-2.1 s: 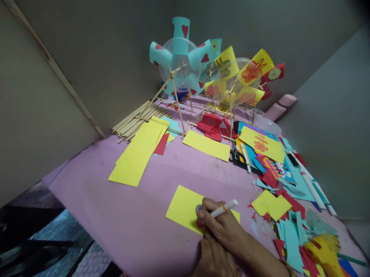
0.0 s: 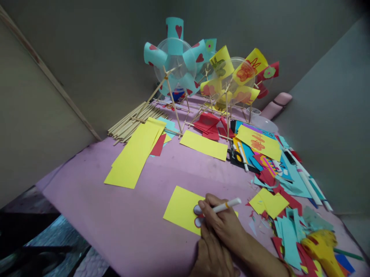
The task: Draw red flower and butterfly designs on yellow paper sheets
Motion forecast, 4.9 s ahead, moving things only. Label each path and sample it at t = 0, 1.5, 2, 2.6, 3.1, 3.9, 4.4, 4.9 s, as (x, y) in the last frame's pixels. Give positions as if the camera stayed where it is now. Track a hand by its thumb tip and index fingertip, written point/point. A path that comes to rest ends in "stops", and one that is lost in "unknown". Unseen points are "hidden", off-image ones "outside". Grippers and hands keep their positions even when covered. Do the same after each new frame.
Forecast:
white marker with red tip and orange band: (221, 208) (225, 209) (224, 209) (221, 208) (218, 207) (227, 204) (240, 235) (238, 237)
left hand: (234, 253)/(219, 235) (235, 255)/(217, 234) (234, 254)/(218, 234) (238, 257)/(217, 237) (237, 256)/(217, 237) (236, 257)/(218, 235) (231, 255)/(218, 236) (223, 241)/(215, 228)
right hand: (199, 201)/(207, 216) (202, 201)/(208, 217) (201, 200)/(208, 216) (198, 200)/(206, 215) (197, 200)/(204, 215) (203, 194)/(208, 209) (217, 225)/(209, 222) (211, 222)/(207, 220)

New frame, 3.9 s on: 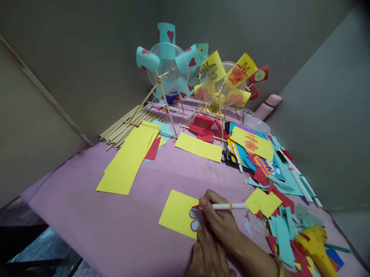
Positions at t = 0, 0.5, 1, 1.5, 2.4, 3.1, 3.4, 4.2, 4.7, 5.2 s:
white marker with red tip and orange band: (222, 206) (236, 238) (234, 240) (234, 228) (232, 225) (236, 238) (238, 236) (240, 234) stops
left hand: (233, 260)/(215, 239) (227, 258)/(215, 239) (219, 244)/(212, 231) (221, 244)/(212, 225) (222, 243)/(212, 224) (184, 223)/(193, 214) (187, 223)/(194, 209) (191, 249)/(192, 223) (193, 251)/(193, 224) (191, 253)/(191, 226)
right hand: (198, 198)/(204, 212) (213, 229)/(205, 226) (207, 226)/(204, 224) (211, 215)/(204, 217) (209, 217)/(201, 217) (214, 224)/(206, 223) (215, 221)/(205, 222) (217, 220)/(209, 225) (227, 227)/(215, 222) (222, 223)/(211, 223)

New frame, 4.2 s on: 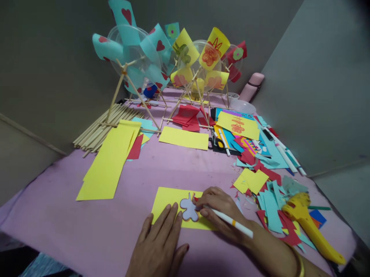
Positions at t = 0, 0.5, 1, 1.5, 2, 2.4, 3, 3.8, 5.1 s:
white marker with red tip and orange band: (225, 218) (226, 218) (225, 218) (225, 218) (225, 219) (225, 218) (225, 218) (225, 218) (222, 238)
right hand: (201, 209)/(197, 214) (209, 214)/(198, 212) (204, 212)/(197, 213) (205, 211)/(196, 212) (202, 210)/(196, 214) (203, 211)/(196, 214) (201, 211)/(195, 213) (202, 210)/(195, 213) (198, 223)/(194, 217)

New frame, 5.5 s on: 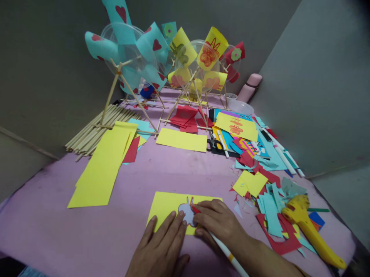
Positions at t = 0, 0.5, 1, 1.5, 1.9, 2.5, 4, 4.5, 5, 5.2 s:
white marker with red tip and orange band: (221, 246) (222, 246) (222, 247) (223, 243) (225, 237) (223, 243) (211, 196) (203, 199) (197, 199) (196, 199)
left hand: (183, 248)/(187, 225) (181, 247)/(187, 224) (179, 247)/(187, 224) (169, 232)/(184, 214) (180, 231)/(191, 223) (188, 235)/(191, 223) (202, 237)/(193, 219) (210, 240)/(194, 218) (210, 245)/(197, 221) (209, 246)/(197, 221)
right hand: (195, 229)/(192, 223) (196, 227)/(193, 223) (196, 232)/(192, 226) (194, 227)/(193, 225) (199, 216)/(195, 222) (192, 215)/(195, 222) (188, 192)/(195, 207) (181, 197)/(190, 211) (177, 201)/(186, 213) (177, 202)/(186, 213)

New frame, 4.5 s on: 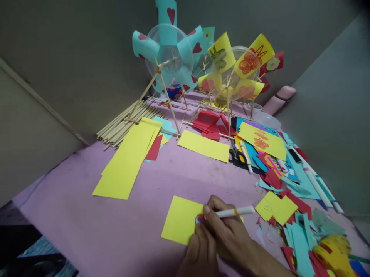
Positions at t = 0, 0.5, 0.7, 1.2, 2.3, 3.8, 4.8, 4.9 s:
white marker with red tip and orange band: (228, 213) (220, 211) (218, 211) (218, 210) (220, 207) (221, 207) (224, 205) (224, 205)
left hand: (226, 260)/(209, 229) (223, 264)/(211, 233) (223, 265)/(211, 234) (222, 264)/(208, 233) (220, 264)/(207, 232) (219, 263)/(207, 232) (222, 262)/(209, 229) (222, 262)/(209, 229)
right hand: (203, 206)/(211, 223) (198, 208)/(206, 224) (197, 209)/(207, 224) (196, 208)/(205, 222) (200, 202)/(206, 217) (199, 203)/(206, 217) (203, 200)/(210, 215) (204, 200)/(210, 215)

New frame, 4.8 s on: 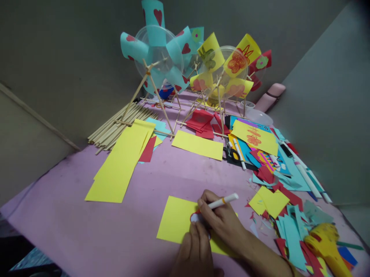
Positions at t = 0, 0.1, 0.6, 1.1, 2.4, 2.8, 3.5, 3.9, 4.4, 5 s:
white marker with red tip and orange band: (218, 203) (218, 203) (221, 203) (221, 203) (223, 202) (224, 201) (224, 200) (224, 200) (230, 201) (227, 205)
right hand: (197, 199)/(205, 214) (198, 200)/(205, 214) (201, 200)/(208, 214) (201, 199)/(209, 213) (203, 198)/(209, 212) (202, 197)/(209, 212) (203, 194)/(209, 210) (203, 194)/(210, 210) (207, 195)/(213, 211) (207, 200)/(213, 214)

